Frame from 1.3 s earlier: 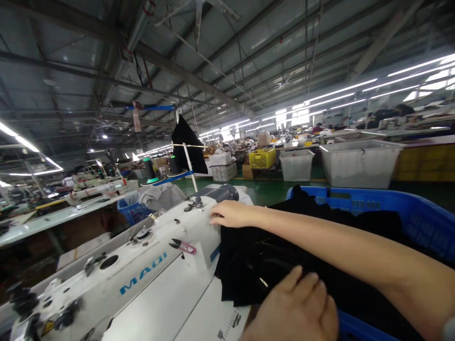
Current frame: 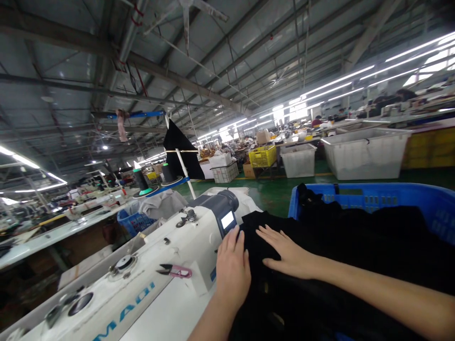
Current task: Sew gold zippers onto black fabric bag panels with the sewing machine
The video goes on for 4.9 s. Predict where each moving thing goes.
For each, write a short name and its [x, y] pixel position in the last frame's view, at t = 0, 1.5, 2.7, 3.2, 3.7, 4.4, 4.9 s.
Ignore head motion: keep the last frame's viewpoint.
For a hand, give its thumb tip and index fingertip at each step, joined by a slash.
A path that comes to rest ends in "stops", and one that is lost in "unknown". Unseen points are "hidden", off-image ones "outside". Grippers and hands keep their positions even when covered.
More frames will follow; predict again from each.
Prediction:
black fabric panel with gold zipper: [284, 279] outside hidden hidden outside outside outside
left hand: [246, 261]/[253, 251] outside unknown
right hand: [265, 260]/[257, 231] outside unknown

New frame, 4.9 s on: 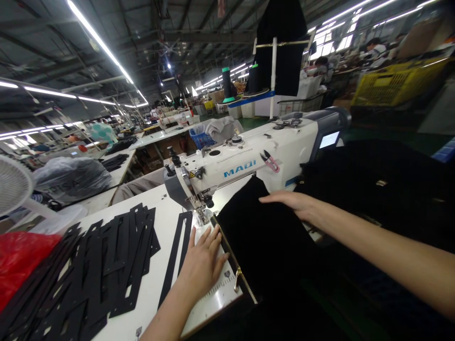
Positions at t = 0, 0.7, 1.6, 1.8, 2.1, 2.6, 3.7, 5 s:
black fabric panel with gold zipper: [263, 242] [261, 240] [257, 236] [257, 238] [256, 233] [258, 233] stops
black slotted zipper facing strip: [176, 256] [176, 256] [176, 256] [176, 256] [176, 256] [176, 256] [176, 256] [178, 289]
left hand: [226, 253]/[226, 234] [244, 287]/[222, 228] [240, 282]/[219, 219] [241, 280]/[219, 220] [240, 278]/[218, 220] [240, 279]/[219, 218] [243, 302]/[228, 252] [180, 295]/[187, 268]
right hand: [259, 201]/[261, 205] [282, 234]/[280, 227] [255, 190]/[254, 189] [241, 204]/[233, 191] [256, 227]/[255, 205] [242, 209]/[242, 191] [219, 235]/[213, 218] [219, 230]/[210, 218]

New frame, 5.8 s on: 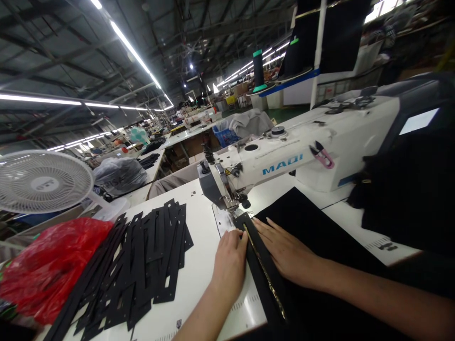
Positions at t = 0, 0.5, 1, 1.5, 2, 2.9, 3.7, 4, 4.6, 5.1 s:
black fabric panel with gold zipper: [306, 256] [303, 249] [299, 234] [299, 232] [298, 236] [291, 235] [296, 241] [295, 241] [295, 240] [294, 235]
black slotted zipper facing strip: [264, 275] [261, 260] [258, 231] [266, 222] [264, 226] [250, 243] [253, 251] stops
right hand: [260, 251]/[245, 233] [261, 244]/[245, 228] [260, 238]/[241, 221] [255, 242]/[242, 221] [255, 239]/[245, 219] [250, 240]/[236, 223] stops

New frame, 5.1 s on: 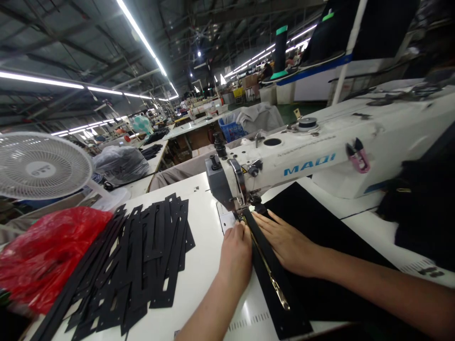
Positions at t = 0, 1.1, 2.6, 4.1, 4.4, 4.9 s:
black fabric panel with gold zipper: [313, 246] [317, 241] [305, 230] [288, 208] [288, 209] [286, 205]
black slotted zipper facing strip: [267, 265] [260, 247] [253, 234] [245, 214] stops
left hand: [247, 238]/[253, 227] [244, 260]/[258, 242] [244, 257]/[258, 247] [236, 234]/[237, 241] [247, 248]/[252, 232] [252, 245]/[257, 232]
right hand: [261, 246]/[244, 226] [291, 298]/[263, 279] [279, 278]/[264, 273] [249, 228]/[248, 229] [249, 219]/[248, 226] [244, 203]/[245, 209]

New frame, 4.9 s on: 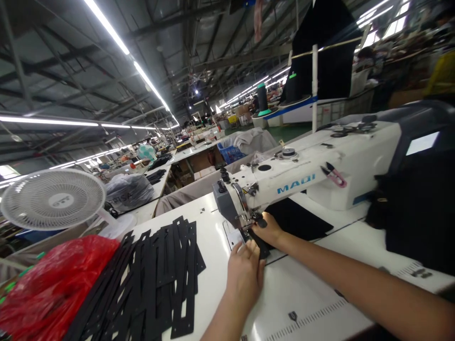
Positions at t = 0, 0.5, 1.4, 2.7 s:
left hand: [261, 261]/[265, 248] [254, 261]/[262, 253] [254, 249]/[262, 246] [249, 241]/[252, 242]
right hand: [249, 221]/[252, 227] [272, 258]/[261, 258] [269, 247]/[257, 244] [259, 237]/[253, 240]

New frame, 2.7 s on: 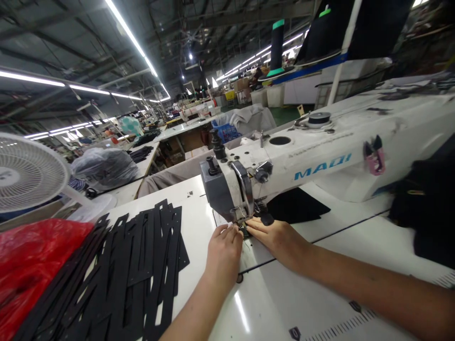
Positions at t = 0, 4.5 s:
black fabric panel with gold zipper: [288, 207] [327, 288]
black slotted zipper facing strip: [242, 227] [281, 213]
left hand: [242, 236]/[246, 237] [237, 245]/[244, 236]
right hand: [255, 231]/[246, 235] [259, 227]/[264, 227]

